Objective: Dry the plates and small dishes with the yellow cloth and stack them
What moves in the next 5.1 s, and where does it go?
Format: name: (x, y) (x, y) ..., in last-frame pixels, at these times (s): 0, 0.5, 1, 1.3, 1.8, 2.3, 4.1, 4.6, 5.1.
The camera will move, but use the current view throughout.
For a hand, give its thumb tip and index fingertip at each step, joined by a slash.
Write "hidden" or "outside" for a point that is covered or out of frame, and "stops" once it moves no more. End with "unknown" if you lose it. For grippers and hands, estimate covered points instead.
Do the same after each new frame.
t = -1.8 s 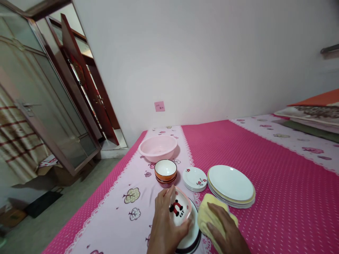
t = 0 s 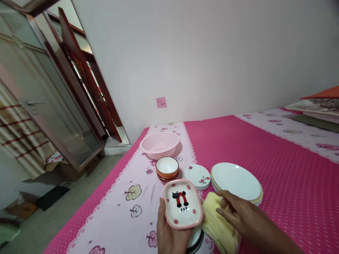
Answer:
square pink-rimmed cat dish: (183, 204) (180, 205) (180, 205) (182, 205) (185, 206) (187, 207) (188, 198) (190, 200) (192, 202)
yellow cloth: (218, 222) (213, 211) (215, 195) (221, 191) (209, 196) (208, 199) (199, 202) (200, 202) (202, 205)
left hand: (161, 198)/(177, 188) (156, 202)/(171, 187) (156, 202)/(172, 188) (159, 200)/(173, 188) (163, 201)/(177, 189) (167, 201)/(179, 190) (178, 202)/(188, 194) (180, 201)/(191, 189) (196, 212)/(195, 190)
right hand: (217, 207)/(213, 196) (220, 242)/(207, 220) (217, 198)/(217, 194) (232, 185)/(231, 185) (228, 187)/(221, 176) (231, 191)/(226, 179) (209, 230)/(195, 215) (202, 220)/(192, 205) (201, 218)/(201, 223)

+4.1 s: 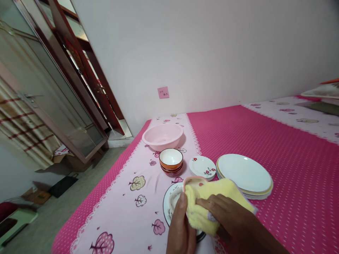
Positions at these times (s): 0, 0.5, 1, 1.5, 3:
square pink-rimmed cat dish: (194, 190) (196, 192) (199, 195) hidden (186, 187)
yellow cloth: (217, 200) (219, 203) (218, 205) (205, 194) (200, 202)
left hand: (183, 194)/(194, 186) (186, 194)/(197, 181) (205, 206)/(202, 182) unknown
right hand: (217, 223)/(203, 207) (210, 213)/(199, 198) (209, 211)/(209, 216) (199, 219)/(181, 204) (198, 206)/(193, 193)

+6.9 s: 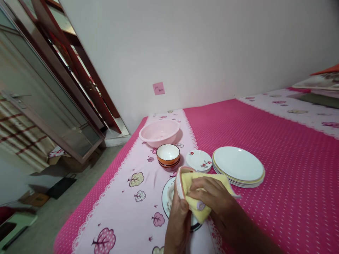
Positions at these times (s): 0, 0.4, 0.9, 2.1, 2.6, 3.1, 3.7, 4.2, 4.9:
square pink-rimmed cat dish: (183, 183) (182, 184) (183, 188) (184, 189) (182, 189) (185, 190) (180, 185) (181, 191) (190, 200)
yellow cloth: (203, 193) (205, 187) (206, 187) (204, 190) (204, 192) (207, 190) (204, 187) (204, 190) (225, 189)
left hand: (184, 196)/(186, 173) (177, 190)/(183, 172) (174, 188)/(184, 176) (172, 189)/(185, 174) (176, 187)/(185, 173) (197, 212)/(191, 173) (176, 190)/(180, 172) (177, 189)/(192, 183) (163, 188)/(204, 187)
right hand: (199, 201)/(190, 202) (201, 197)/(190, 200) (196, 201)/(192, 206) (202, 201)/(192, 205) (199, 204)/(189, 208) (200, 198)/(191, 195) (202, 201)/(192, 204) (201, 203)/(192, 209) (232, 181)/(235, 188)

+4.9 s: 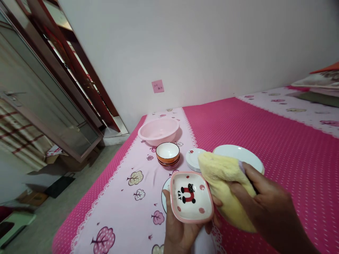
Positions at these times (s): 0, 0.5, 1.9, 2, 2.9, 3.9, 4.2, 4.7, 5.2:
square pink-rimmed cat dish: (191, 198) (188, 191) (195, 191) (193, 190) (201, 191) (195, 194) (193, 196) (191, 180) (186, 180)
yellow cloth: (227, 186) (214, 190) (217, 202) (218, 202) (228, 202) (203, 186) (206, 182) (217, 194) (214, 200)
left hand: (164, 187)/(205, 185) (171, 187)/(185, 178) (209, 209)/(194, 171) (210, 206)/(188, 169) (191, 189)/(190, 176) (192, 189)/(186, 176) (201, 195)/(199, 181) (186, 189)/(181, 172) (178, 186)/(180, 171)
right hand: (234, 178)/(237, 185) (223, 194)/(213, 186) (217, 204)/(213, 210) unknown

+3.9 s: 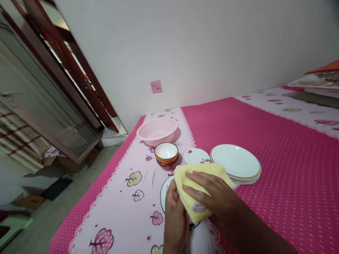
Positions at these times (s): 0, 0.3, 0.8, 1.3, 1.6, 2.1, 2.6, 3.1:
square pink-rimmed cat dish: (192, 195) (191, 196) (189, 180) (184, 180) (190, 183) (185, 184) (191, 184) (192, 184)
yellow cloth: (200, 186) (203, 182) (215, 194) (211, 200) (211, 179) (204, 180) (238, 182) (220, 186)
left hand: (190, 189)/(184, 176) (199, 195)/(197, 181) (184, 189)/(179, 173) (176, 187)/(177, 172) (181, 188)/(182, 174) (181, 189)/(182, 175) (176, 185)/(177, 173) (173, 186)/(179, 173)
right hand: (205, 200)/(184, 189) (208, 190)/(194, 175) (213, 178)/(208, 172) (208, 186)/(202, 176) (214, 180)/(205, 169) (210, 192)/(193, 179) (242, 174)/(235, 175) (221, 182)/(211, 176)

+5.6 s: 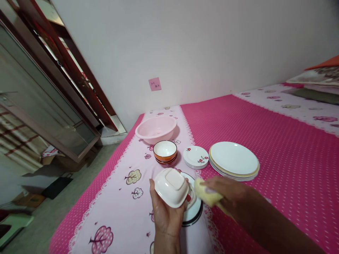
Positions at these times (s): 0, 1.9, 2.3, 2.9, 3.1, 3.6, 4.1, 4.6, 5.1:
square pink-rimmed cat dish: (172, 187) (177, 194) (176, 191) (190, 187) (185, 186) (179, 178) (200, 179) (207, 178) (202, 178)
yellow cloth: hidden hidden hidden (205, 179) (200, 180) (198, 187) (226, 184) (238, 192) (230, 194)
left hand: (154, 178)/(169, 171) (152, 186)/(177, 172) (154, 187)/(172, 172) (177, 182)/(183, 173) (174, 180)/(182, 173) (175, 182)/(186, 179) (189, 181)/(190, 179) (200, 184)/(201, 176) (195, 183)/(195, 177)

